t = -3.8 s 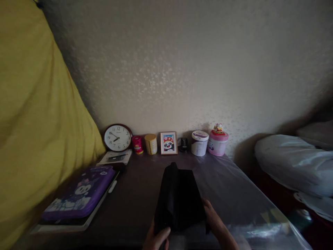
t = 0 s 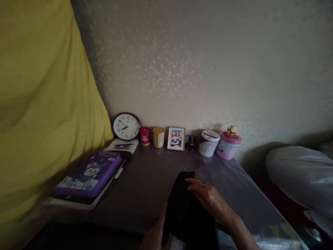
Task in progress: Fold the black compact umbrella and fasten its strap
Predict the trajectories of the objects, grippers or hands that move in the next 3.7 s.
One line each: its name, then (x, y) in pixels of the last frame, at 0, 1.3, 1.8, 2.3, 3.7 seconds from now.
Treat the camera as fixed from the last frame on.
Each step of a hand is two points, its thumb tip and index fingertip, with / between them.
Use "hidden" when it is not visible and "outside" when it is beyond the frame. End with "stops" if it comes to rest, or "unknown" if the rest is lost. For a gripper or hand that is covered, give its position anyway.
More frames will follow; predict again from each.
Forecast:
right hand: (194, 190)/(187, 191) (173, 185)/(171, 187) (172, 193)/(170, 194) (179, 181)/(181, 185) (212, 206)/(216, 219)

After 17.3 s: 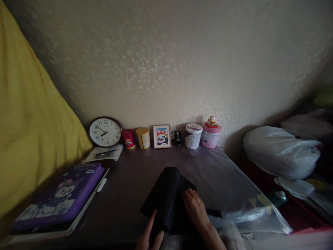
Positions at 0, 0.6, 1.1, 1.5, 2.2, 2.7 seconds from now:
right hand: (186, 195)/(182, 198) (191, 207)/(189, 210) (194, 190)/(196, 192) (189, 183)/(190, 185) (173, 177)/(176, 173) (169, 189)/(168, 177)

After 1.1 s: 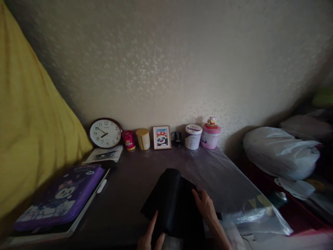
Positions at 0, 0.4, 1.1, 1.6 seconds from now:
left hand: (158, 231)/(157, 213) (159, 232)/(157, 213) (159, 235)/(159, 213) (159, 236)/(150, 210)
right hand: (194, 191)/(196, 193) (189, 184)/(189, 186) (173, 178)/(176, 174) (169, 189)/(168, 178)

